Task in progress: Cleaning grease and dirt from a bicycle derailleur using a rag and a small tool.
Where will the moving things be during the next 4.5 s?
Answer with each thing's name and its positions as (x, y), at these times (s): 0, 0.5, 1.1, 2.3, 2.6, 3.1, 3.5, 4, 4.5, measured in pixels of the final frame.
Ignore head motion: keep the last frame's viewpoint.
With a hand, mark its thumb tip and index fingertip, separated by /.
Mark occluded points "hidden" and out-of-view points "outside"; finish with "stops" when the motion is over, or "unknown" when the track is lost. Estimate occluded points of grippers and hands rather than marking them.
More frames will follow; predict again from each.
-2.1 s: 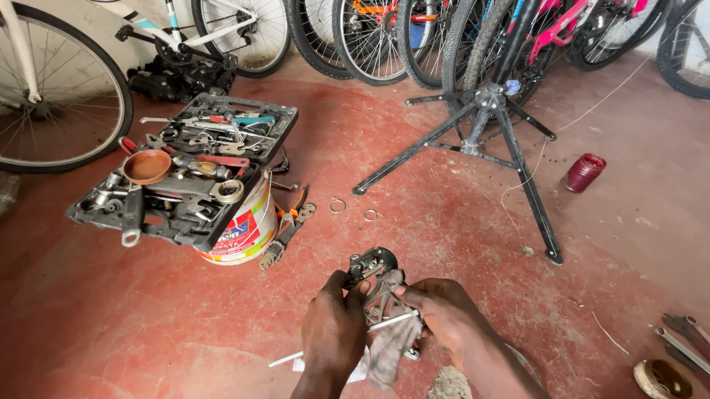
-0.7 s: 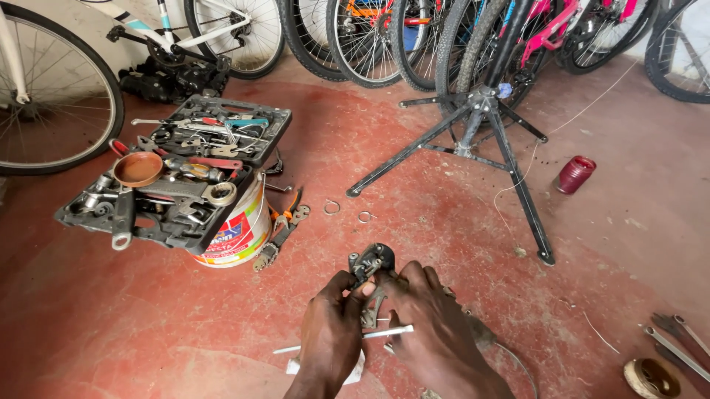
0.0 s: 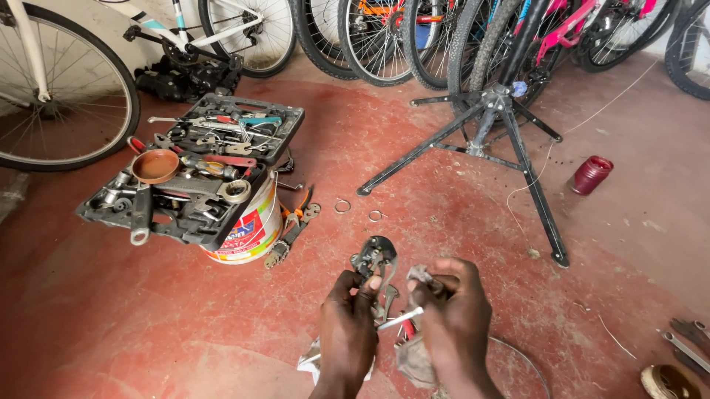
black and silver bicycle derailleur: (376, 260) (388, 265) (380, 296) (391, 266) (387, 266) (377, 261) (368, 260) (379, 287) (377, 289)
dirty grey rag: (416, 338) (404, 298) (392, 341) (389, 317) (393, 305) (396, 305) (406, 315) (371, 300) (388, 347)
thin silver metal rod tool: (372, 329) (363, 341) (377, 322) (359, 331) (367, 335) (358, 329) (345, 295) (349, 300) (353, 329)
left hand: (373, 281)/(377, 292) (386, 290)/(381, 304) (366, 276)/(384, 305) (366, 281)/(378, 266) (365, 283)/(378, 269) (352, 280)/(364, 265) (346, 275)/(351, 253) (355, 276)/(362, 266) (349, 270)/(373, 259)
right hand: (414, 289)/(436, 266) (419, 275)/(400, 280) (411, 314)/(392, 300) (386, 290)/(377, 312) (406, 291)/(395, 285) (412, 287)/(391, 284) (465, 280)/(442, 281) (381, 314)/(376, 301) (385, 291)/(368, 300)

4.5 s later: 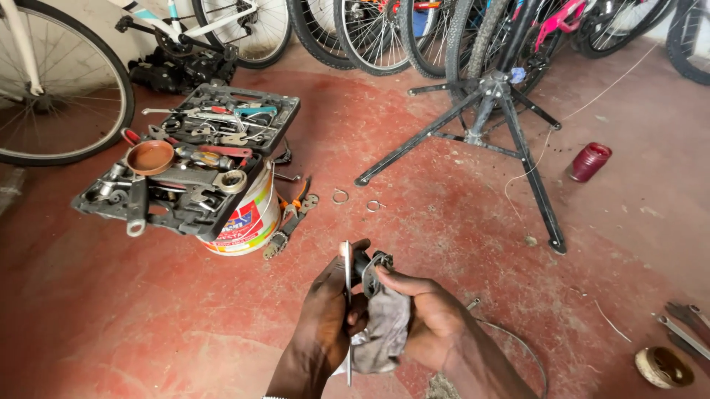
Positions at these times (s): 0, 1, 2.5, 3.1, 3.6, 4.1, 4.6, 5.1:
black and silver bicycle derailleur: (373, 272) (369, 277) (366, 272) (366, 271) (363, 273) (346, 269) stops
dirty grey rag: (383, 327) (377, 327) (375, 329) (364, 328) (357, 334) (352, 326) (360, 330) (365, 328)
thin silver metal rod tool: (348, 310) (358, 316) (347, 313) (344, 299) (340, 290) (323, 272) stops
left hand: (345, 252)/(369, 242) (333, 263)/(367, 270) (326, 262)/(352, 280) (332, 244)/(361, 267) (331, 246)/(360, 261) (316, 248)/(347, 254) (321, 253)/(349, 254) (325, 255)/(351, 255)
right hand: (380, 273)/(364, 282) (366, 271)/(368, 298) (363, 299)/(379, 305) (361, 299)/(353, 299) (352, 300)/(351, 294) (350, 306)/(347, 295) (357, 291)/(354, 290) (357, 293)/(357, 298)

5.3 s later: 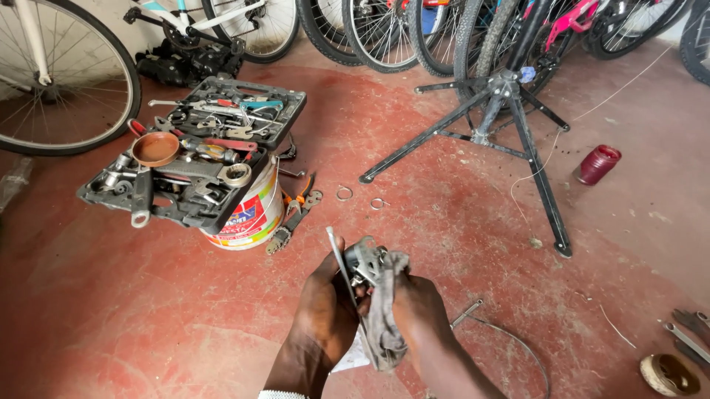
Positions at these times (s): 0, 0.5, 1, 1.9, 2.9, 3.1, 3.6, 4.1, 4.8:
black and silver bicycle derailleur: (364, 266) (379, 257) (374, 257) (325, 248) (366, 251) (381, 262) (404, 277) (404, 274) (400, 271)
dirty grey rag: (386, 310) (387, 317) (392, 304) (408, 320) (388, 313) (379, 319) (411, 331) (401, 331) (369, 326)
thin silver metal rod tool: (352, 297) (362, 295) (352, 293) (325, 288) (346, 272) (359, 275) (382, 289) (394, 318) (387, 292)
left hand: (337, 242)/(366, 249) (357, 257)/(366, 248) (352, 245)/(364, 248) (294, 245)/(307, 247) (348, 249)/(349, 256) (361, 253)/(364, 263) (379, 260)/(389, 266) (395, 305)/(397, 301) (382, 280)/(383, 281)
right hand: (393, 264)/(369, 299) (401, 270)/(377, 288) (415, 261)/(402, 256) (387, 305)/(399, 317) (402, 271)/(399, 266) (401, 264)/(404, 261) (414, 251)/(416, 252) (421, 253)/(413, 254) (408, 270)/(405, 260)

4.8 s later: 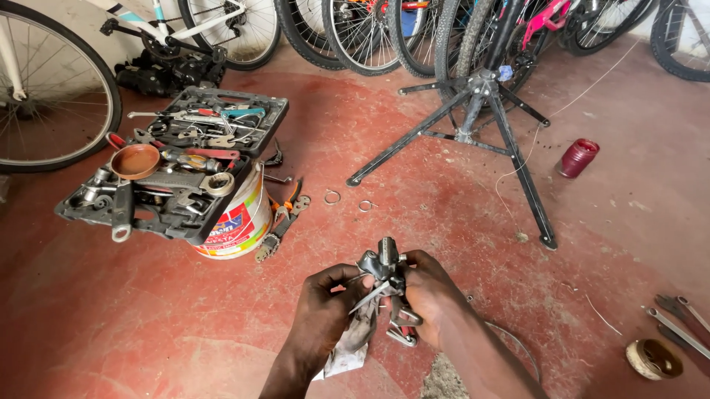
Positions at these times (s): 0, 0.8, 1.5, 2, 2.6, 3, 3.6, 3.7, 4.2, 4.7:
black and silver bicycle derailleur: (386, 274) (370, 282) (364, 285) (362, 303) (353, 301) (350, 307) (351, 303) (355, 297) (354, 289) (341, 299)
dirty grey rag: (357, 330) (351, 317) (350, 315) (360, 312) (372, 310) (390, 335) (386, 333) (390, 335) (381, 329) (376, 337)
thin silver metal rod tool: (368, 297) (349, 290) (316, 385) stops
left hand: (369, 283)/(369, 284) (347, 270)/(319, 267) (336, 252)/(370, 281) (354, 259)/(373, 260) (326, 258)/(367, 269) (348, 277)/(361, 277) (322, 243)/(357, 275) (348, 255)/(367, 276) (336, 269)/(336, 283) (314, 262)/(318, 275)
right hand: (395, 272)/(391, 262) (392, 279)/(388, 262) (393, 281)/(387, 259) (363, 272)/(367, 271) (376, 260)/(368, 251) (367, 276)/(361, 296) (371, 272)/(369, 279) (379, 268)/(378, 275) (362, 279)/(365, 295) (365, 312)/(370, 311)

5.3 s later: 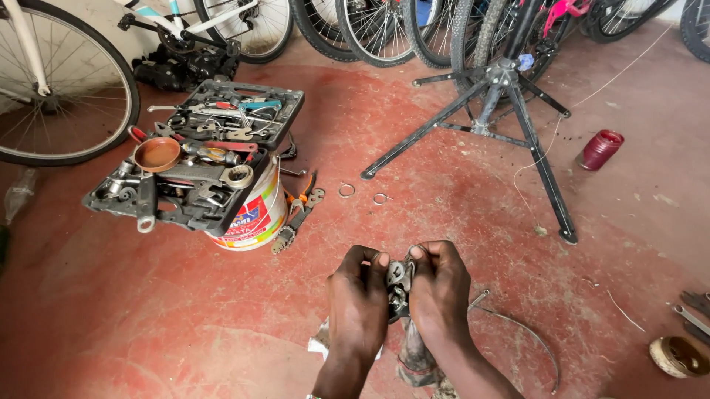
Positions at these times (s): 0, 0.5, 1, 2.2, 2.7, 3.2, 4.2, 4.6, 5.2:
black and silver bicycle derailleur: (397, 288) (364, 296) (380, 279) (381, 282) (366, 240) (371, 253) (373, 253) (379, 250) (376, 255)
dirty grey rag: (416, 352) (379, 326) (389, 315) (395, 342) (396, 303) (396, 303) (401, 309) (392, 306) (374, 277)
left hand: (383, 261)/(384, 267) (335, 266)/(338, 281) (351, 254)/(355, 259) (361, 251)/(363, 271) (345, 245)/(349, 240) (344, 251)/(349, 256) (342, 249)/(352, 256) (358, 249)/(374, 246) (361, 259)/(378, 248)
right hand: (418, 255)/(414, 256) (375, 271)/(376, 272) (406, 265)/(392, 262) (399, 283)/(383, 282) (415, 258)/(398, 252) (398, 277)/(391, 251) (375, 276)/(378, 255) (393, 264)/(384, 251) (383, 295)/(371, 256)

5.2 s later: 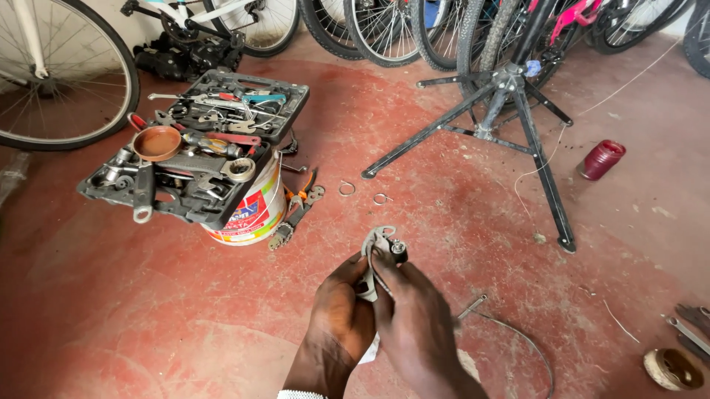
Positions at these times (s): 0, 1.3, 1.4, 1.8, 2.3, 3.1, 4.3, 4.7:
dirty grey rag: (377, 277) (381, 347) (381, 347) (393, 335) (397, 340) (398, 335) (389, 300) (412, 277)
left hand: (364, 259)/(381, 248) (361, 262)/(376, 254) (360, 263)/(378, 256) (369, 265)/(379, 252) (377, 262)/(393, 255) (371, 265)/(391, 258) (366, 257)/(386, 256) (364, 266)/(386, 264)
right hand: (386, 296)/(375, 256) (385, 289)/(375, 281) (385, 290)/(381, 281) (391, 277)/(399, 280) (393, 272)/(385, 283) (398, 265)/(402, 274) (392, 262)/(391, 249) (436, 234)/(411, 233)

